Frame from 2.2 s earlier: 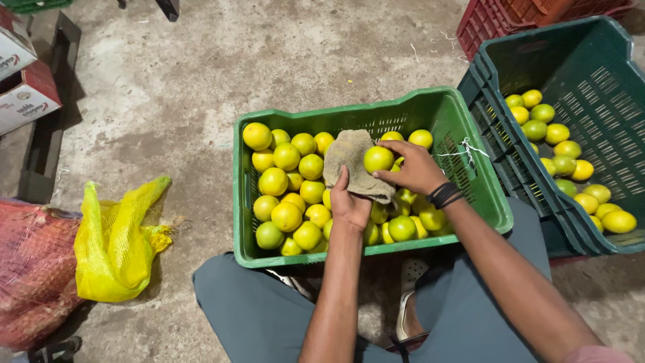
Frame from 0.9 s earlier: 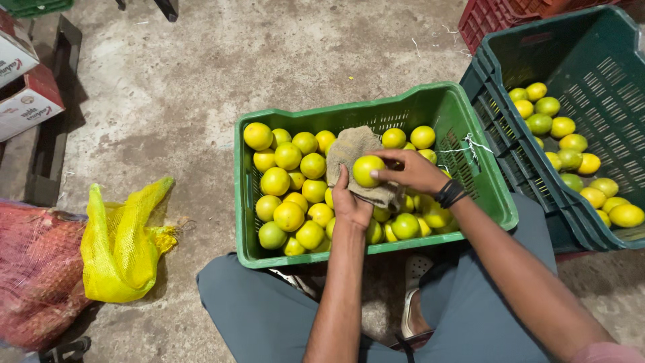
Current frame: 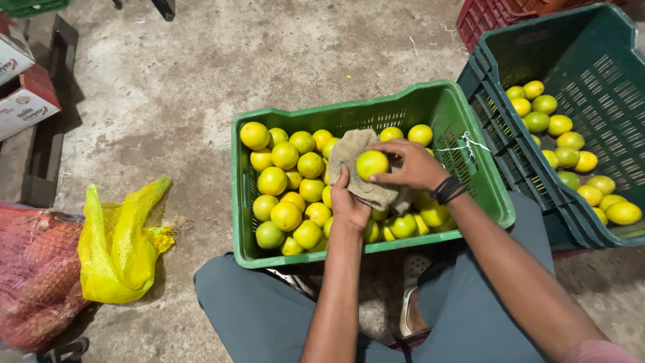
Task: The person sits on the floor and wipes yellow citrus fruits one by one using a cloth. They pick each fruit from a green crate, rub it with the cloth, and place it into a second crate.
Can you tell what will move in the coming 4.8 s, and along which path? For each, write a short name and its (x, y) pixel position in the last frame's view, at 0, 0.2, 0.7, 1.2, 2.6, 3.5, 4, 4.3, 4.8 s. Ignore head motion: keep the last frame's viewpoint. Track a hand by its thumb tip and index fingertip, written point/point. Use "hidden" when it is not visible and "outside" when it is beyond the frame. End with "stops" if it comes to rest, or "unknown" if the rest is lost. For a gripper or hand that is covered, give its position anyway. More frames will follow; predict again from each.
yellow-green citrus fruit: (372, 165) (371, 167) (374, 178) (372, 172) (379, 162) (378, 168) (380, 161) (383, 150) (380, 149)
right hand: (375, 181)/(371, 151) (373, 173)/(371, 147) (373, 176)/(373, 167) (372, 174)/(378, 165) (375, 178)/(380, 147) (377, 185)/(375, 150) (385, 179)/(381, 147) (381, 166)/(385, 132) (375, 171)/(385, 133)

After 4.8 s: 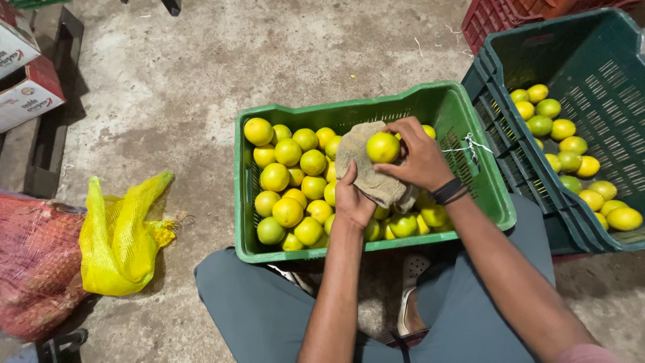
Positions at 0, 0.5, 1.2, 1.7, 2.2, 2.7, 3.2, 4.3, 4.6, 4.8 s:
yellow-green citrus fruit: (383, 147) (381, 156) (379, 162) (380, 161) (377, 158) (377, 155) (375, 159) (389, 151) (515, 83) (591, 181)
left hand: (351, 161)/(367, 149) (351, 162)/(367, 149) (351, 164)/(364, 153) (348, 165)/(363, 151) (348, 163)/(361, 150) (347, 162)/(363, 150) (347, 163)/(366, 152) (348, 164)/(365, 152) (338, 165)/(354, 151) (334, 165)/(348, 151)
right hand: (377, 169)/(388, 131) (376, 173)/(375, 138) (377, 182)/(376, 147) (370, 179)/(382, 143) (370, 174)/(376, 143) (377, 174)/(378, 142) (373, 176)/(380, 146) (383, 170)/(388, 140) (518, 100)/(502, 87) (447, 113)/(457, 100)

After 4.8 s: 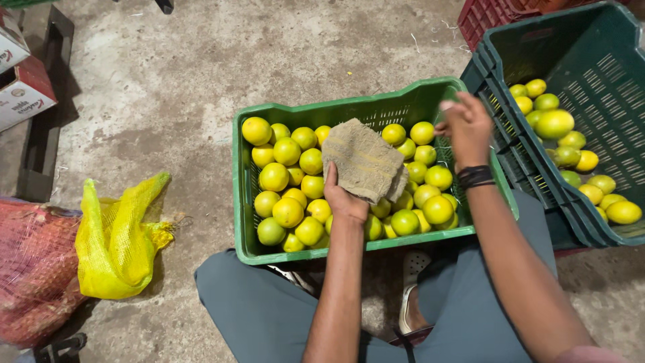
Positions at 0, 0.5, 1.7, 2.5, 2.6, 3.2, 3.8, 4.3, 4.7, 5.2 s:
beige wiping cloth: (364, 160) (358, 164) (348, 164) (347, 161) (349, 165) (356, 169) (364, 171) (360, 167) stops
yellow citrus fruit: (437, 210) (434, 209) (359, 157) (359, 170) (362, 161) (367, 164) (374, 153) (376, 155) (368, 158) (363, 171)
left hand: (332, 163)/(346, 148) (335, 163)/(342, 151) (337, 163)/(351, 150) (337, 163)/(354, 151) (337, 164)/(352, 150) (347, 165)/(360, 156) (349, 165)/(363, 156) (344, 165)/(355, 153) (342, 166)/(354, 152) (342, 168)/(359, 156)
right hand: (445, 109)/(455, 95) (421, 222)/(425, 186) (364, 171)/(368, 139) (375, 180)/(368, 143) (375, 179)/(368, 142) (372, 179)/(368, 149) (375, 169)/(375, 138) (373, 172)/(376, 137) (375, 170)/(376, 140) (375, 169)/(372, 143)

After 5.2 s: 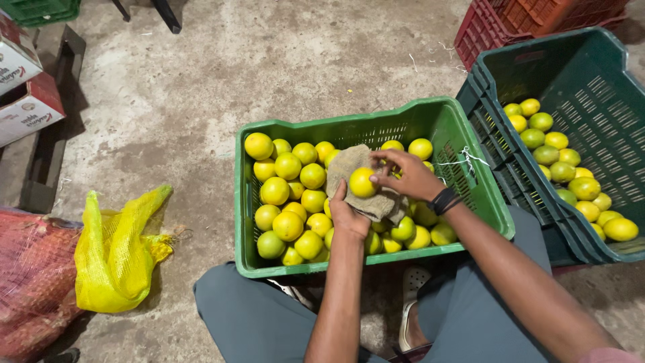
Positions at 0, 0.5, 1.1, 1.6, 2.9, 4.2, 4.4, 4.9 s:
beige wiping cloth: (359, 177) (359, 174) (361, 181) (357, 176) (361, 177) (371, 182) stops
yellow citrus fruit: (364, 183) (366, 184) (371, 167) (368, 180) (373, 182) (390, 169) (385, 179) (369, 183)
right hand: (375, 181)/(372, 156) (376, 187)/(364, 166) (376, 169)/(380, 142) (371, 187)/(372, 169) (378, 189)/(369, 168) (377, 184)/(381, 153) (385, 197)/(379, 171) (377, 201)/(372, 174)

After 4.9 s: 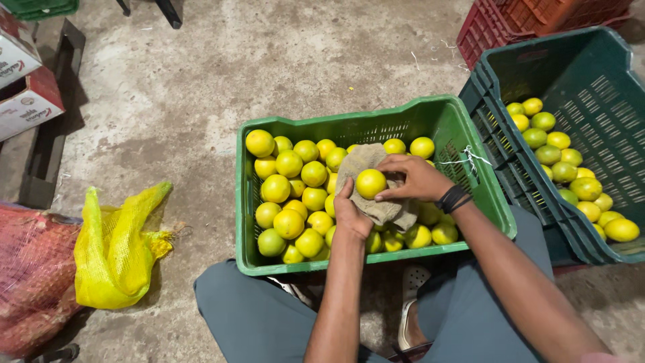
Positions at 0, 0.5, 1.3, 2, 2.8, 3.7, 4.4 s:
yellow citrus fruit: (371, 184) (379, 182) (379, 179) (379, 179) (386, 177) hidden hidden
left hand: (351, 179)/(370, 169) (350, 179)/(366, 167) (351, 179)/(369, 168) (351, 178)/(368, 168) (356, 179)/(370, 169) (340, 179)/(355, 165) (335, 180)/(348, 167)
right hand: (379, 202)/(374, 174) (377, 199)/(372, 169) (380, 194)/(374, 158) (377, 198)/(375, 164) (383, 194)/(374, 159) (415, 163)/(420, 146) (423, 200)/(433, 186)

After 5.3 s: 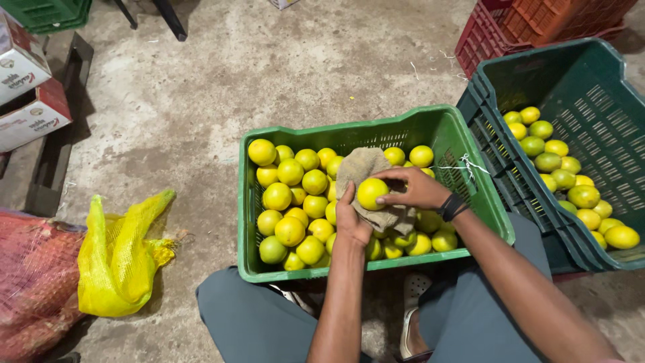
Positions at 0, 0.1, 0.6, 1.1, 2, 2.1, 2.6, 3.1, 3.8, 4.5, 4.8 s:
yellow citrus fruit: (373, 194) (371, 182) (368, 184) (367, 182) (377, 171) (371, 188) (370, 184) (371, 184) (386, 161) (374, 185) (382, 165)
right hand: (379, 201)/(372, 174) (378, 184)/(376, 162) (374, 187)/(373, 161) (375, 187)/(372, 164) (378, 188)/(378, 152) (375, 197)/(369, 166) (375, 200)/(368, 164) (375, 200)/(367, 164) (380, 181)/(390, 149) (378, 191)/(373, 171) (382, 187)/(378, 151)

